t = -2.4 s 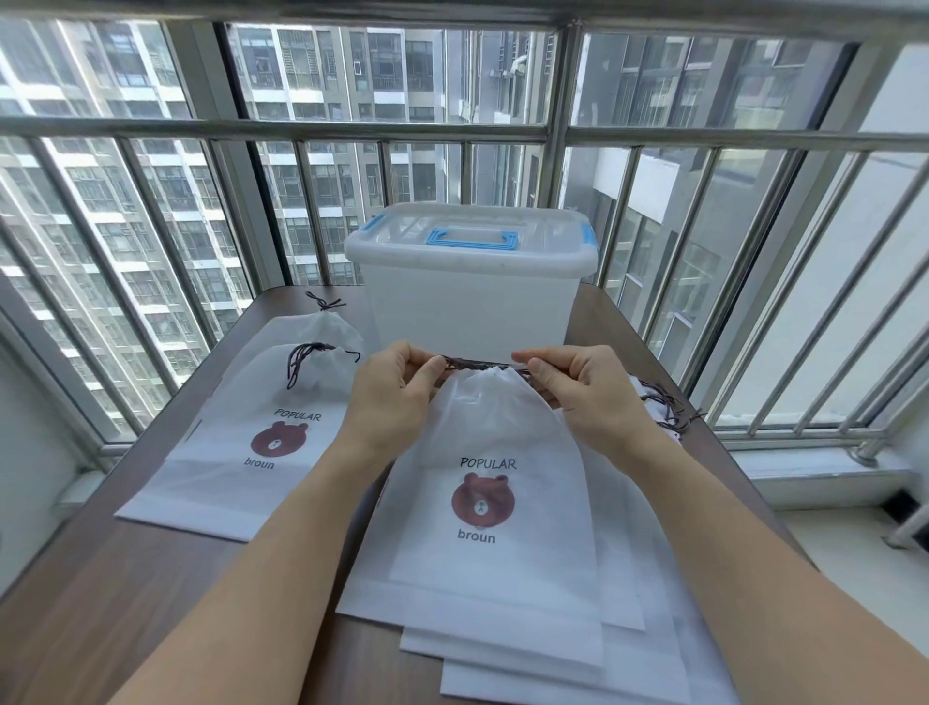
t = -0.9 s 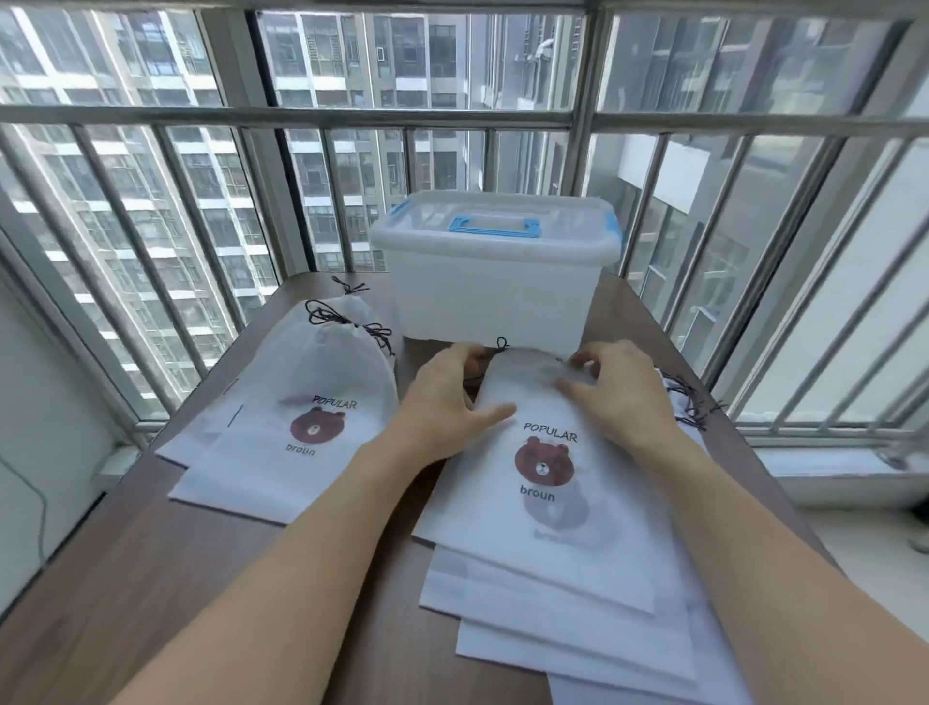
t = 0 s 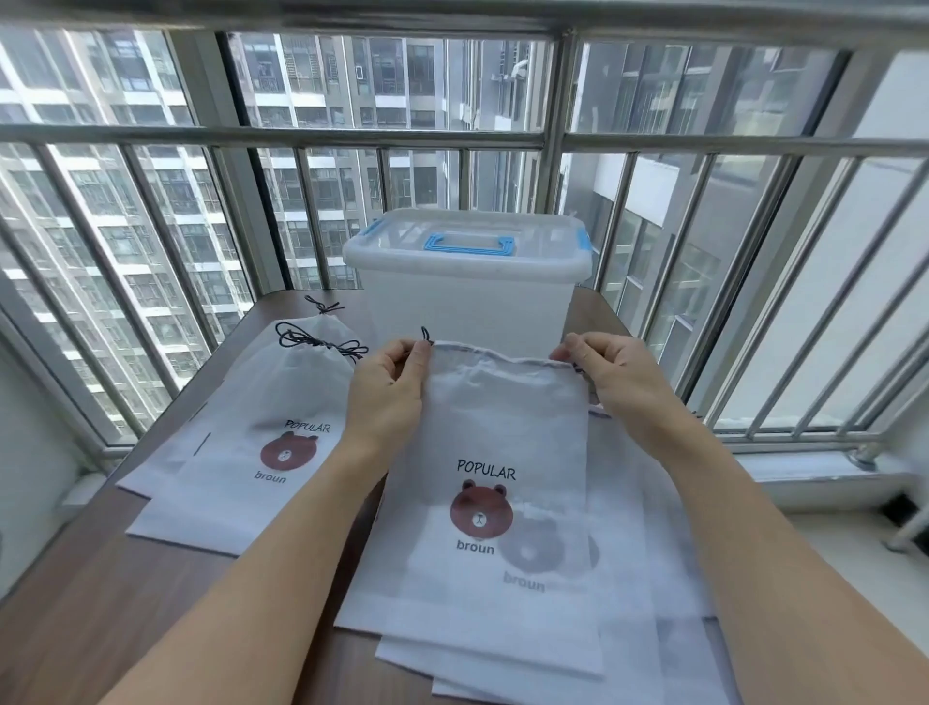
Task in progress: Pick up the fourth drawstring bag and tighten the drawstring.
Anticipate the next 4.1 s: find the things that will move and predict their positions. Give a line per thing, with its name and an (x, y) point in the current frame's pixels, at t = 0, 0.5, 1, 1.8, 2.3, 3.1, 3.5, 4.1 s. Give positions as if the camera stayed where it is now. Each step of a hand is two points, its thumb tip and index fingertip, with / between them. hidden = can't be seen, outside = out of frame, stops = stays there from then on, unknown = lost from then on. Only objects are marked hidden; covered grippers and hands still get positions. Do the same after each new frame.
white bear-print drawstring bag: (482, 501) (486, 481) (474, 472) (469, 475) (469, 479) (459, 483) stops
left hand: (421, 340)/(437, 360) (330, 323)/(342, 344) (257, 320)/(255, 336) (509, 412)/(515, 352) (502, 369)/(528, 390) (496, 367)/(525, 397) (486, 355)/(516, 368) (454, 338)/(494, 345)
right hand: (569, 334)/(556, 361) (617, 322)/(607, 318) (679, 327)/(672, 317) (525, 350)/(504, 350) (508, 352)/(507, 329) (512, 367)/(500, 370) (541, 332)/(537, 337) (534, 338)/(531, 347)

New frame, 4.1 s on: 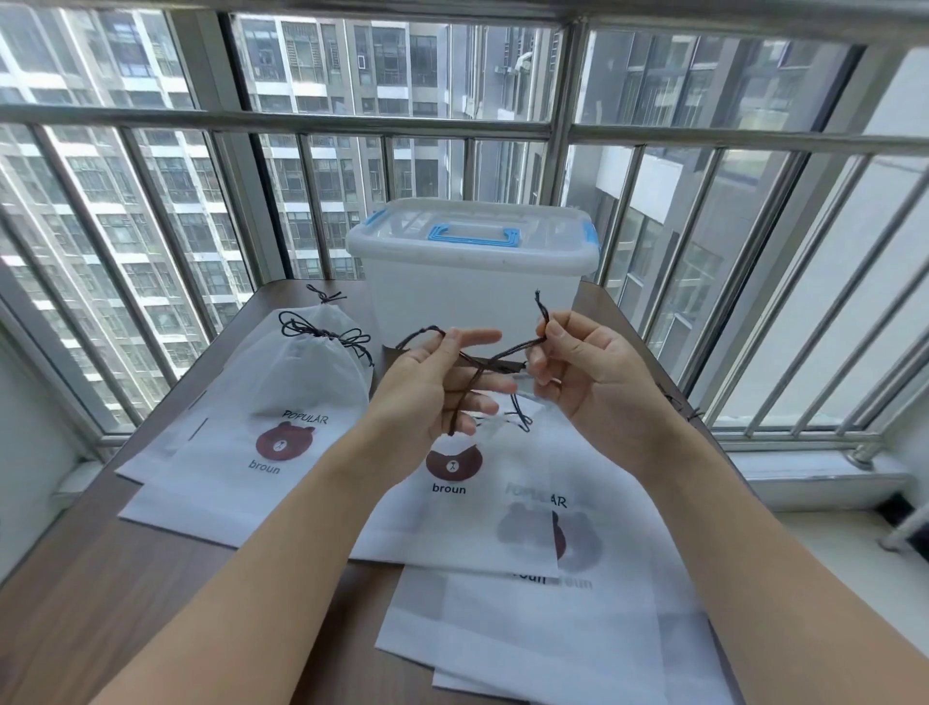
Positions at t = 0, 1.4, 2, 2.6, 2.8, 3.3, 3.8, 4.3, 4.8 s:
white bear-print drawstring bag: (457, 471) (452, 473) (458, 500) (516, 544) (489, 520) (491, 514) (494, 525) (503, 545) (515, 545)
left hand: (459, 329)/(499, 337) (359, 307)/(391, 321) (406, 328)/(435, 351) (486, 375)/(448, 297) (503, 399)/(487, 411) (486, 374)/(449, 403) (493, 357)/(499, 390) (493, 370)/(506, 393) (494, 379)/(501, 411)
right hand: (540, 330)/(538, 339) (590, 328)/(579, 316) (495, 403)/(508, 415) (511, 405)/(531, 420) (512, 407)/(523, 403) (516, 386)/(538, 411) (505, 387)/(526, 414) (510, 381)/(497, 366) (505, 381)/(502, 374)

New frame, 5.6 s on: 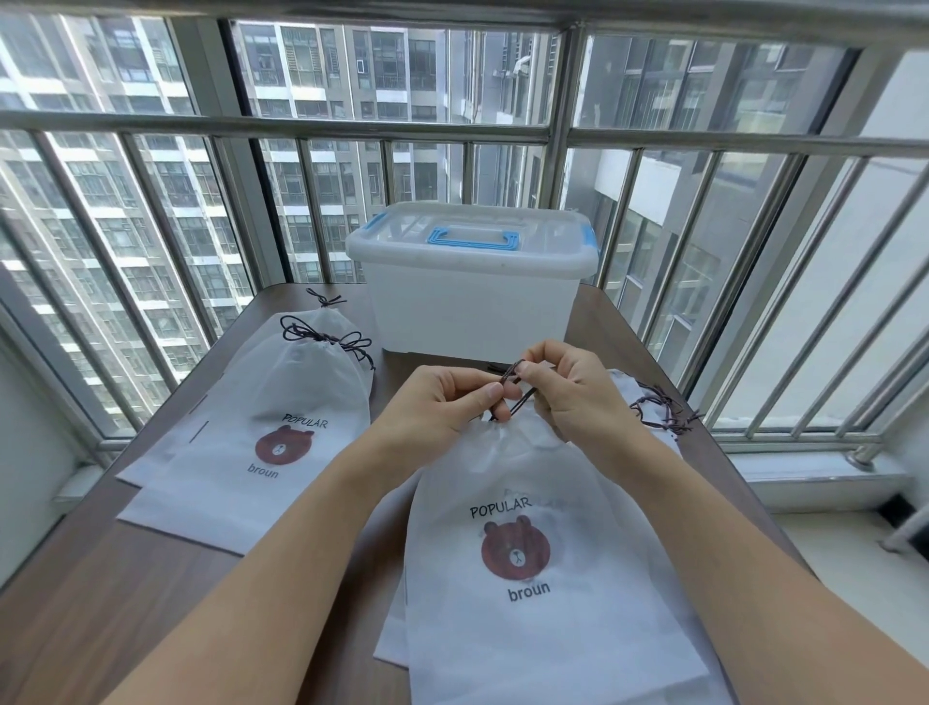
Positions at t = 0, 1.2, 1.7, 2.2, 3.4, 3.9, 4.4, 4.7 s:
white bear-print drawstring bag: (517, 549) (516, 553) (524, 534) (519, 542) (525, 532) (523, 516) (535, 516) (532, 526)
left hand: (500, 384)/(520, 394) (504, 395)/(512, 394) (494, 387)/(507, 384) (483, 379)/(501, 401) (488, 377)/(496, 381) (472, 376)/(466, 355) (492, 384)/(496, 381) (493, 381)/(498, 378)
right hand: (523, 365)/(523, 377) (530, 371)/(538, 382) (535, 372)/(522, 356) (503, 379)/(500, 373) (502, 388)/(494, 393) (507, 400)/(507, 395) (490, 411)/(490, 403) (497, 399)/(494, 392)

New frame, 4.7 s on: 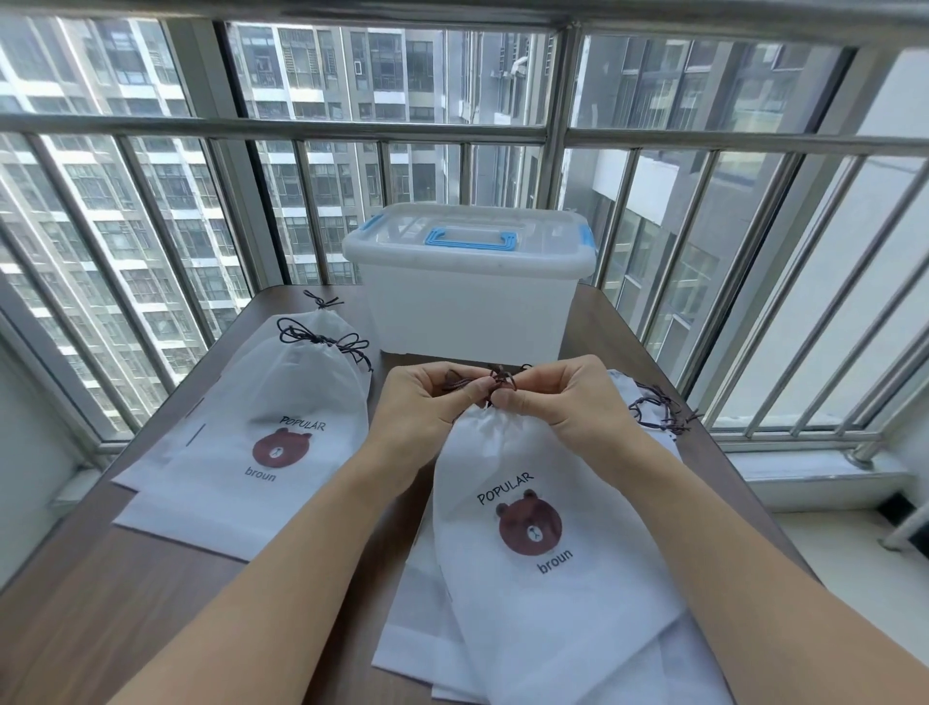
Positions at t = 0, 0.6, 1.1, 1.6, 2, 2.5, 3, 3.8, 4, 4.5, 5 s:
white bear-print drawstring bag: (531, 528) (527, 537) (494, 555) (523, 547) (520, 540) (521, 541) (510, 540) (507, 538) (505, 537) (499, 554) (528, 549)
left hand: (491, 382)/(496, 379) (494, 407)/(503, 397) (492, 395)/(501, 384) (491, 394)/(499, 393) (487, 392)/(493, 389) (493, 394)/(498, 390) (486, 383)/(492, 381) (491, 385)/(495, 377) (494, 389)/(499, 379) stops
right hand: (495, 400)/(492, 393) (491, 413)/(485, 422) (513, 393)/(510, 394) (525, 401)/(519, 396) (505, 383)/(507, 383) (507, 390)/(505, 384) (507, 394)/(487, 385) (493, 396)/(495, 395) (490, 398)/(505, 399) (504, 407)/(502, 406) (521, 367)/(496, 393)

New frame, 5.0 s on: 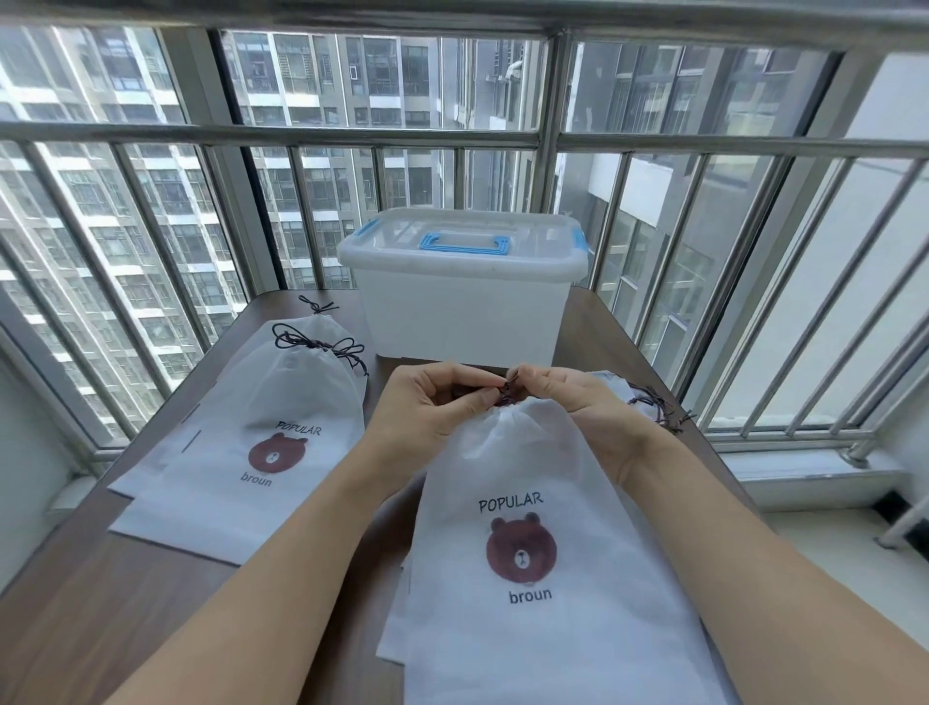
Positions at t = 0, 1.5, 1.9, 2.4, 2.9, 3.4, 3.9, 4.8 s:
white bear-print drawstring bag: (523, 551) (493, 545) (493, 533) (503, 540) (483, 525) (506, 525) (461, 519) (447, 528)
left hand: (492, 396)/(500, 381) (492, 394)/(481, 363) (481, 389)/(487, 383) (493, 394)/(495, 382) (480, 384)/(486, 388) (501, 386)/(494, 404) (471, 385)/(475, 361) (489, 400)/(490, 391)
right hand: (515, 370)/(490, 396) (490, 398)/(491, 401) (503, 378)/(493, 392) (491, 382)/(488, 396) (495, 379)/(494, 391) (493, 378)/(492, 394) (498, 380)/(500, 398) (488, 389)/(489, 400)

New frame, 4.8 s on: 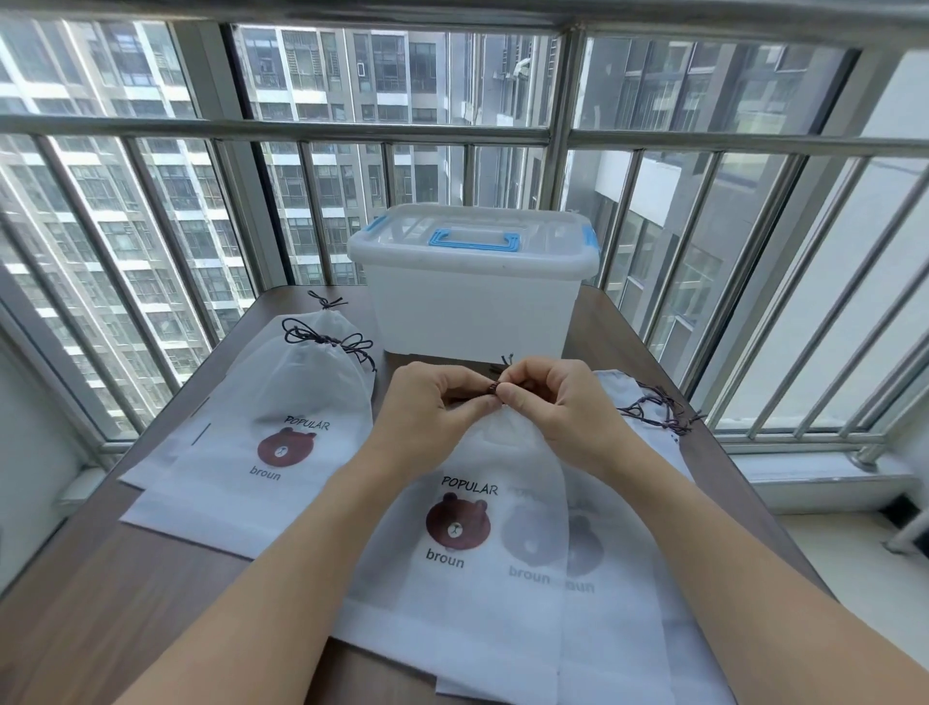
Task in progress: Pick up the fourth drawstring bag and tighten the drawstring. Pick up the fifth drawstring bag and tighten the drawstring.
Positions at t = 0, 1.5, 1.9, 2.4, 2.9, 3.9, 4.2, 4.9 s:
white bear-print drawstring bag: (457, 525) (483, 497) (483, 477) (338, 465) (309, 474) stops
white bear-print drawstring bag: (584, 567) (584, 567) (584, 567) (584, 567) (532, 549) (555, 550) (507, 467) (515, 467)
white bear-print drawstring bag: hidden hidden hidden outside outside outside outside (643, 582)
left hand: (498, 397)/(499, 388) (435, 347)/(462, 366) (492, 367)/(468, 352) (350, 369)/(358, 342) (337, 377)/(315, 285) (513, 422)/(472, 372) (521, 443)/(459, 353) (645, 622)/(607, 531)
right hand: (498, 387)/(498, 398) (537, 340)/(533, 353) (503, 376)/(507, 384) (506, 416)/(511, 389) (510, 400)/(509, 399) (532, 464)/(531, 444) (498, 407)/(511, 385) (517, 390)/(515, 362)

